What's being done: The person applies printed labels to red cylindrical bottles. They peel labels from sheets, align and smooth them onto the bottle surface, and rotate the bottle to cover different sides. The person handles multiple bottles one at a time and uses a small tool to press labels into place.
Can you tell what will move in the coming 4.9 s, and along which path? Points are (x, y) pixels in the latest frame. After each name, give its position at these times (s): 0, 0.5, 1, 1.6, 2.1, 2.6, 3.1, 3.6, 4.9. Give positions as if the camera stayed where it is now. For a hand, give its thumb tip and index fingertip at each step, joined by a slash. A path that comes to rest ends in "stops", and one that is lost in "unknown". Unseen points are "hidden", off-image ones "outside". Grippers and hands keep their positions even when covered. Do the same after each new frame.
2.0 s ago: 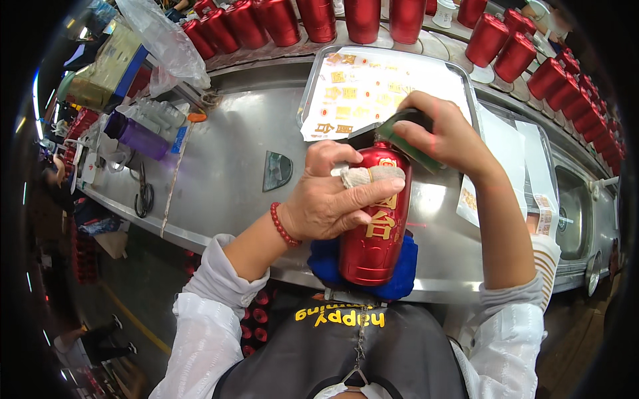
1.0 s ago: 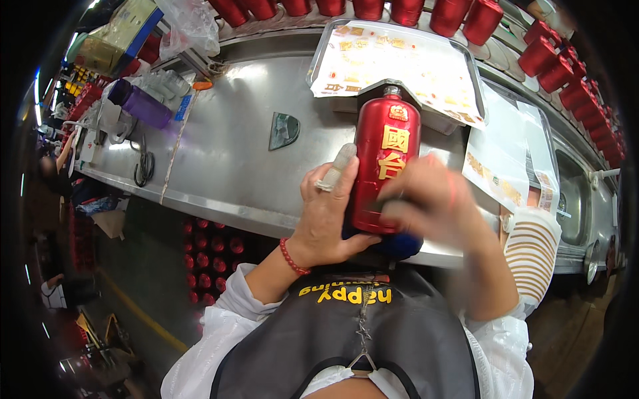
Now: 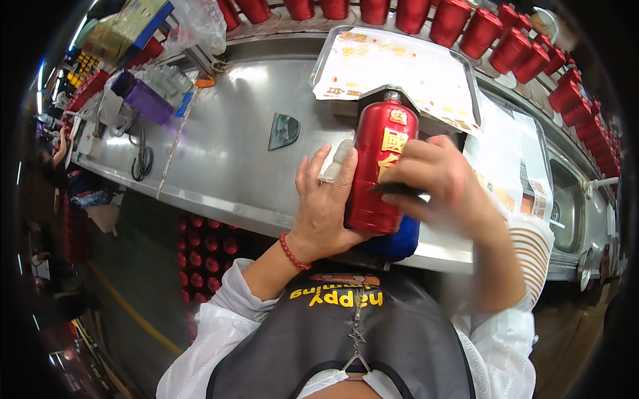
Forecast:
red bottle with gold characters: (382, 163) (384, 165) (370, 162) (370, 160) (371, 161) (372, 161) (369, 164) (377, 172) (377, 187)
dark green scraper: (397, 190) (412, 162) hidden hidden hidden hidden hidden hidden hidden
gold dragon label strip: (499, 192) (499, 192) (499, 192) (499, 192) (500, 193) (508, 199) (521, 137) (510, 119) (454, 177)
right hand: (393, 179)/(391, 163) (412, 168)/(410, 151) (516, 192)/(509, 178) (502, 194)/(512, 201) (513, 197)/(516, 205) (519, 205)/(521, 205) (540, 130)/(543, 131) (526, 118)/(529, 119) (507, 170)/(525, 169)

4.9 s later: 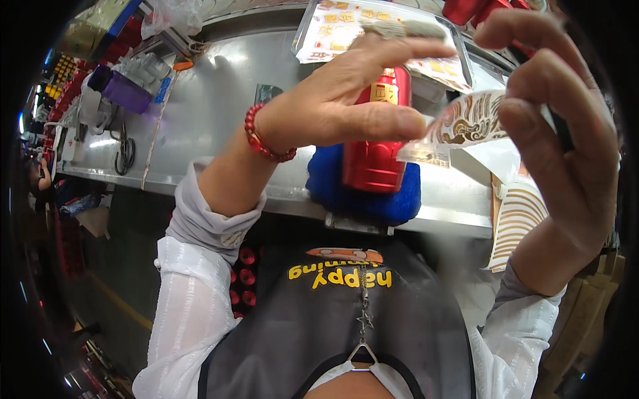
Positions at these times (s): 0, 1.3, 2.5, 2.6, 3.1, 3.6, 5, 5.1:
red bottle with gold characters: (376, 140) (376, 140) (371, 122) (372, 122) (375, 124) (374, 123) (369, 123) (367, 123)
dark green scraper: hidden hidden (420, 168) (420, 168) (420, 168) (454, 163) (434, 171) (431, 175)
gold dragon label strip: (461, 122) (379, 157) (374, 157) (374, 156) (377, 157) (370, 155) (340, 155) (338, 156)
left hand: (410, 124)/(429, 80) (350, 150)/(339, 148) (366, 173)/(342, 106) (366, 175)/(342, 107) (364, 172)/(345, 106) (363, 191)/(351, 113) (372, 191)/(347, 122) (366, 182)/(343, 118)
right hand: (517, 112)/(533, 113) (439, 154)/(440, 146) (386, 178)/(410, 117) (386, 179)/(410, 118) (393, 177)/(411, 119) (452, 157)/(453, 150) (436, 164)/(437, 157) (433, 165)/(434, 160)

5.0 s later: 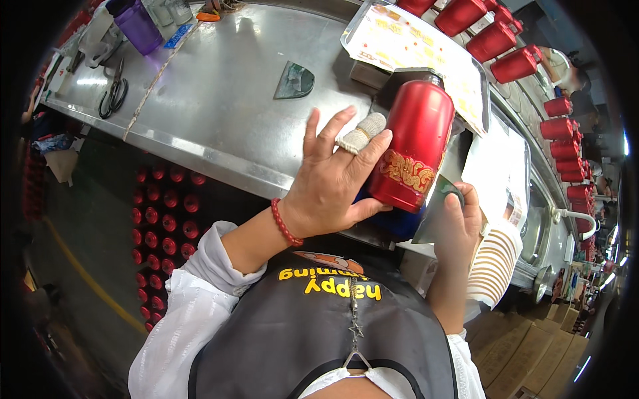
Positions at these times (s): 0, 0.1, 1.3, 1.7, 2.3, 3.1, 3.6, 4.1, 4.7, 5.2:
dark green scraper: (443, 199) (439, 202) (437, 198) (435, 200) (434, 200) (432, 202) (432, 200) (453, 199) stops
gold dragon label strip: (407, 172) (407, 172) (407, 172) (407, 172) (406, 172) (406, 172) (407, 173) (405, 175) (391, 170) (395, 171)
left hand: (386, 205)/(389, 134) (389, 196)/(383, 128) (380, 167)/(378, 153) (384, 148)/(377, 146) (386, 150)/(380, 148) (382, 156)/(379, 133) (381, 200)/(384, 154) (388, 208)/(396, 140) (381, 207)/(371, 130) (388, 207)/(388, 131)
right hand: (448, 195)/(449, 188) (444, 195)/(444, 189) (443, 193)/(438, 192) (442, 192)/(437, 191) (441, 192)/(436, 192) (440, 190)/(435, 189) (438, 190)/(434, 189) (454, 195)/(459, 171) (426, 205)/(433, 171) (415, 205)/(418, 174)

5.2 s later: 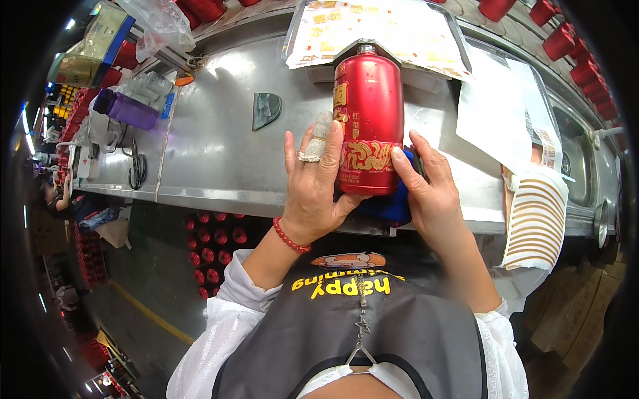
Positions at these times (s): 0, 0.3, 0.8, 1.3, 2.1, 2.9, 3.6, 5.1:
dark green scraper: (446, 162) (446, 161) (419, 163) (421, 161) (436, 139) (426, 160) (375, 156) (460, 190)
white backing sheet: (494, 112) (494, 112) (494, 112) (494, 112) (494, 112) (494, 112) (494, 112) (527, 92)
left hand: (374, 195)/(336, 122) (380, 193)/(340, 120) (368, 193)/(334, 133) (365, 191)/(331, 123) (371, 189)/(332, 116) (375, 191)/(330, 115) (379, 181)/(340, 111) (366, 200)/(339, 128)
right hand: (412, 182)/(389, 151) (439, 163)/(447, 133) (416, 144)/(421, 139) (407, 156)/(413, 138) (428, 130)/(437, 125) (424, 144)/(425, 142) (372, 134)/(377, 117) (553, 121)/(552, 87)

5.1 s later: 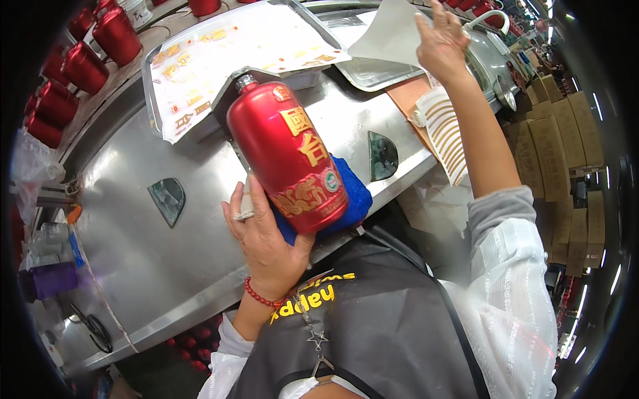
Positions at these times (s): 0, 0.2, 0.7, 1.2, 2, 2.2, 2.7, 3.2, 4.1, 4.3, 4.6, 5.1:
gold dragon label strip: (308, 194) (307, 196) (299, 195) (393, 177) hidden hidden hidden hidden hidden hidden hidden hidden
white backing sheet: (391, 36) (369, 35) (430, 43) (498, 146) (470, 179) stops
left hand: (317, 221)/(253, 176) (306, 229)/(253, 182) (300, 230)/(241, 193) (407, 239)/(404, 203) (412, 179)/(429, 154) (418, 209)/(429, 196) (372, 136)/(365, 128) (397, 132)/(383, 110) (395, 103)/(377, 93) (396, 101)/(375, 91) (389, 97)/(370, 92) (377, 96)/(367, 97)
right hand: (426, 47)/(413, 20) (383, 69)/(364, 45) (452, 41)/(448, 34) (498, 159)/(497, 158) (485, 145)/(483, 130) (435, 150)/(430, 144) (404, 137)/(396, 129) (403, 124)/(397, 116) (417, 126)/(410, 123) (415, 123)/(406, 122) (408, 119)/(403, 118) (382, 104)/(383, 102)

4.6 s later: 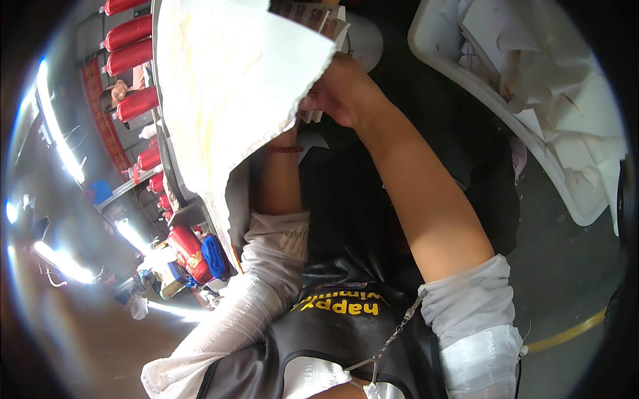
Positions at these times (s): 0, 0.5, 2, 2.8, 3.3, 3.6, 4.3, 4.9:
sheet of gold dragon labels: hidden hidden (296, 47) (312, 78) (321, 95) (464, 68) (556, 206) (565, 276)
left hand: (242, 81)/(252, 72) (246, 82)/(267, 68) (249, 83)/(261, 77) (238, 88)/(253, 77) (251, 80)/(258, 70) (303, 70)/(292, 65) (369, 135)/(343, 99) (511, 239)/(530, 224)
right hand: (295, 61)/(292, 65) (255, 87)/(278, 55) (298, 86)/(313, 70) (272, 72)/(284, 62) (328, 57)/(327, 46) (544, 106)/(537, 86) (554, 257)/(561, 249) (548, 388)/(579, 324)

